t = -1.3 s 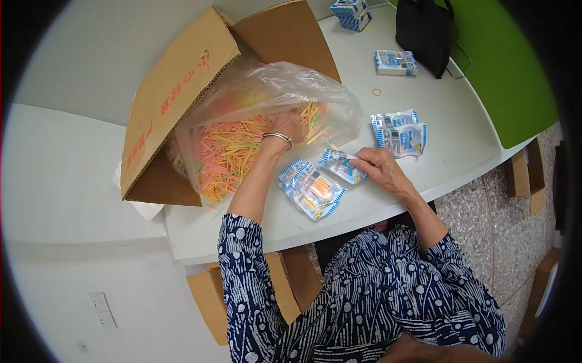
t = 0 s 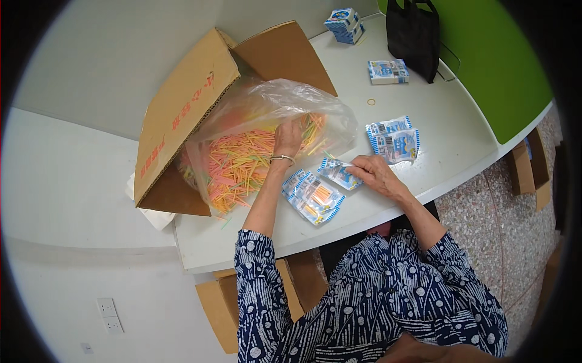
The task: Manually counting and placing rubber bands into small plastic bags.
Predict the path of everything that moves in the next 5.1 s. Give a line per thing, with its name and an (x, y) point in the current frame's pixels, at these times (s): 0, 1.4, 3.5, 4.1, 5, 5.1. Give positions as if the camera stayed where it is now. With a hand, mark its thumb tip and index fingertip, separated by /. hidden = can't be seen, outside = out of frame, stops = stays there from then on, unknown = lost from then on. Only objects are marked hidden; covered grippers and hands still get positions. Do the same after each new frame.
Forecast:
blue and white plastic pouch: (341, 173) (340, 172) (340, 176) (337, 168) (370, 148) (371, 148)
bunch of colorful sticks: hidden (312, 127) (304, 154) (338, 175) (372, 153) (372, 153)
left hand: (297, 121)/(295, 118) (312, 115)/(312, 115) (300, 141)/(322, 144) (328, 163)/(328, 148) (336, 190)/(330, 170) (338, 198)/(332, 177)
right hand: (350, 170)/(357, 174) (350, 170)/(357, 173) (349, 174)/(345, 181) (348, 170)/(341, 171) (367, 164)/(362, 159) (368, 162)/(363, 157)

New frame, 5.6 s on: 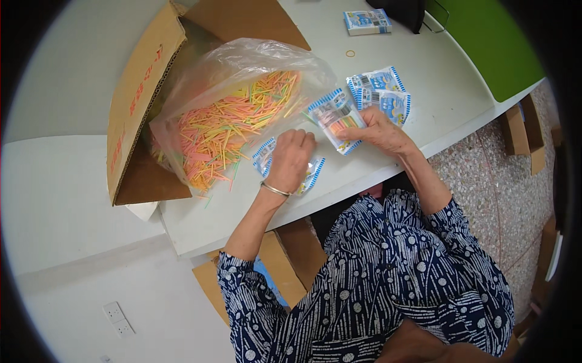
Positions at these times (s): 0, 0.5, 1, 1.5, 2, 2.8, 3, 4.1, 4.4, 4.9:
blue and white plastic pouch: (337, 121) (333, 133) (327, 144) (297, 161) stops
blue and white plastic pouch: (386, 105) (386, 105) (386, 105) (385, 105) (377, 96) (328, 130) (323, 114) (322, 122) (327, 123) (299, 124)
blue and white plastic pouch: hidden hidden hidden hidden (374, 99) (333, 133) (327, 116) (336, 135) stops
bunch of colorful sticks: (342, 126) (335, 139) (330, 152) (296, 164) hidden hidden hidden (298, 159) stops
left hand: (310, 151)/(310, 141) (280, 107)/(271, 96) (305, 131)/(304, 122) (286, 156)/(281, 148) (318, 136)/(308, 116) (317, 126)/(312, 128) (323, 129)/(313, 125) (284, 76)/(280, 78) (292, 64)/(285, 61) (286, 77)/(281, 73)
right hand: (341, 134)/(342, 134) (334, 146)/(343, 154) (330, 158)/(330, 160) (382, 106)/(384, 88) (387, 90)/(387, 84) (341, 124)/(343, 121) (351, 110)/(351, 102) (349, 115)/(360, 117) (352, 118)/(363, 119) (316, 112)/(317, 105)

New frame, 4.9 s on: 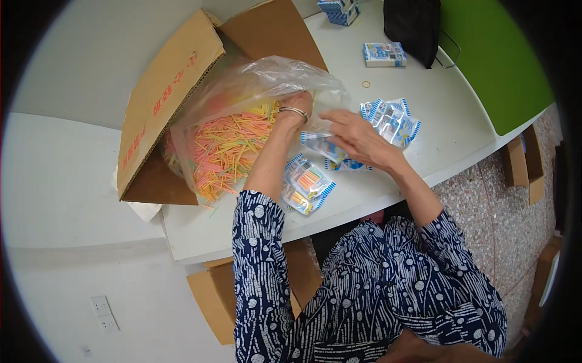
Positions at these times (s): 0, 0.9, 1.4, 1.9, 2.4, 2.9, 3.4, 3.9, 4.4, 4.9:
blue and white plastic pouch: (325, 145) (328, 143) (315, 103) (322, 116) (328, 129) (337, 139) (337, 141) (335, 149) (343, 150) (347, 154)
bunch of colorful sticks: hidden (308, 116) (278, 114) (278, 111) (285, 112) (281, 115) (290, 123) (294, 119) (298, 122) (304, 125)
left hand: (305, 99)/(301, 95) (304, 105)/(302, 105) (276, 107)/(283, 107) (276, 100)/(280, 98) (273, 104)/(268, 95) (277, 104)/(280, 103) (287, 111)/(295, 110) (300, 109)/(312, 105) (306, 113)/(321, 112) (315, 121)/(328, 121)
right hand: (333, 136)/(334, 130) (332, 136)/(331, 131) (322, 103)/(320, 111) (332, 114)/(326, 120) (338, 128)/(332, 131) (344, 138)/(342, 144) (344, 140)/(343, 149) (344, 149)/(341, 155) (348, 150)/(343, 156) (351, 152)/(344, 157)

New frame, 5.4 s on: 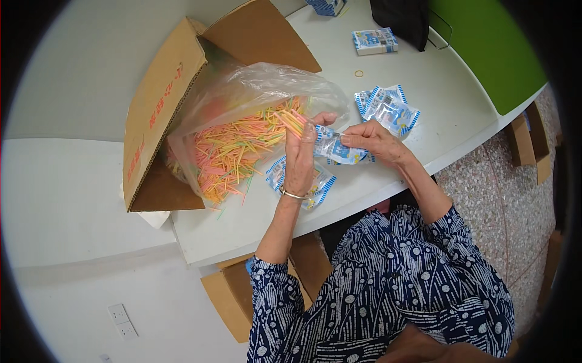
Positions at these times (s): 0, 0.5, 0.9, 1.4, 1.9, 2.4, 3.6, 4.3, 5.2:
blue and white plastic pouch: (337, 146) (316, 132) (306, 118) (316, 128) (311, 178) stops
blue and white plastic pouch: (358, 156) (358, 156) (358, 156) (358, 156) (358, 156) (349, 150) (351, 142) (347, 145) (370, 119)
bunch of colorful sticks: (296, 123) (324, 139) (311, 124) (318, 130) hidden hidden hidden (302, 170) (302, 170)
left hand: (310, 123)/(320, 119) (315, 131)/(298, 112) (302, 114)/(289, 98) (309, 120)/(294, 106) (311, 161)/(301, 147) (336, 156)/(323, 134) (316, 148)/(314, 141) (327, 136)/(327, 136) (330, 148)/(334, 141)
right hand: (343, 141)/(336, 146) (328, 130)/(323, 136) (318, 120)/(311, 124) (318, 134)/(315, 137) (333, 122)/(327, 121) (343, 139)/(341, 130) (346, 123)/(343, 132) (348, 139)/(350, 141) (378, 112)/(387, 125)

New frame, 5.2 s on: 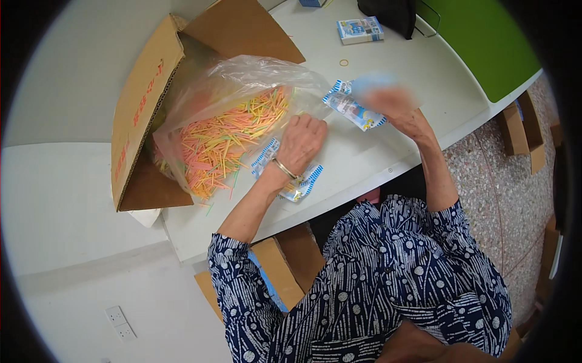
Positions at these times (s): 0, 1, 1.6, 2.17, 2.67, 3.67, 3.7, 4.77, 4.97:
blue and white plastic pouch: (354, 105) (344, 117) (337, 125) (320, 125) (319, 124) (322, 143) (323, 143) (326, 138) (321, 136)
bunch of colorful sticks: hidden hidden hidden (257, 113) (259, 112) (280, 109) (280, 109) (284, 117) (288, 117)
left hand: (316, 138)/(321, 131) (256, 127)/(260, 116) (272, 119)/(269, 113) (256, 103)/(261, 105) (254, 98)/(257, 95) (289, 105)/(303, 106) (289, 104)/(304, 105) (296, 116)/(311, 112) (296, 118)/(306, 109)
right hand: (364, 100)/(374, 113) (355, 110)/(364, 123) (347, 120)/(356, 130) (328, 122)/(335, 133) (326, 122)/(329, 133) (328, 139)/(327, 146) (329, 139)/(327, 146) (332, 135)/(327, 140) (328, 132)/(323, 136)

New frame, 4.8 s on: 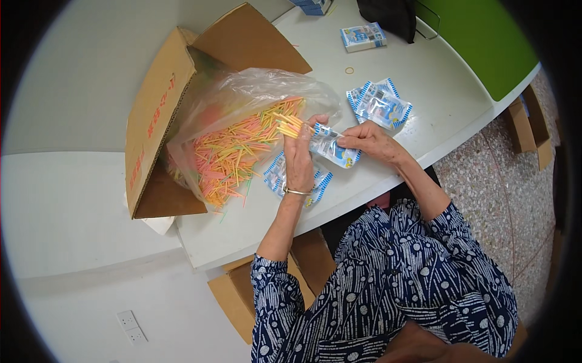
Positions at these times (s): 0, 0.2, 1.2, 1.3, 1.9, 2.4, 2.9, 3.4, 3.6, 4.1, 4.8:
blue and white plastic pouch: (335, 147) (329, 145) (321, 142) (324, 142) (317, 166) (312, 172) stops
blue and white plastic pouch: (385, 105) (385, 105) (385, 105) (385, 105) (385, 105) (382, 107) (331, 144) (320, 157) (316, 154) (319, 153) (321, 155)
bunch of colorful sticks: (294, 127) (297, 127) (325, 144) (328, 147) (315, 168) (306, 171) (296, 173) stops
left hand: (305, 126)/(319, 121) (305, 128)/(314, 119) (310, 134)/(302, 117) (311, 135)/(302, 118) (300, 161)/(294, 148) (331, 135)/(321, 120) (321, 134)/(321, 129) (310, 140)/(309, 140) (289, 130)/(289, 129) (275, 125)/(272, 108) (277, 121)/(274, 112)
right hand: (340, 143)/(336, 148) (336, 141)/(332, 145) (330, 158)/(327, 152) (331, 164)/(327, 154) (369, 124)/(375, 100) (389, 98)/(391, 90) (342, 140)/(341, 128) (331, 151)/(340, 157) (331, 150)/(342, 155) stops

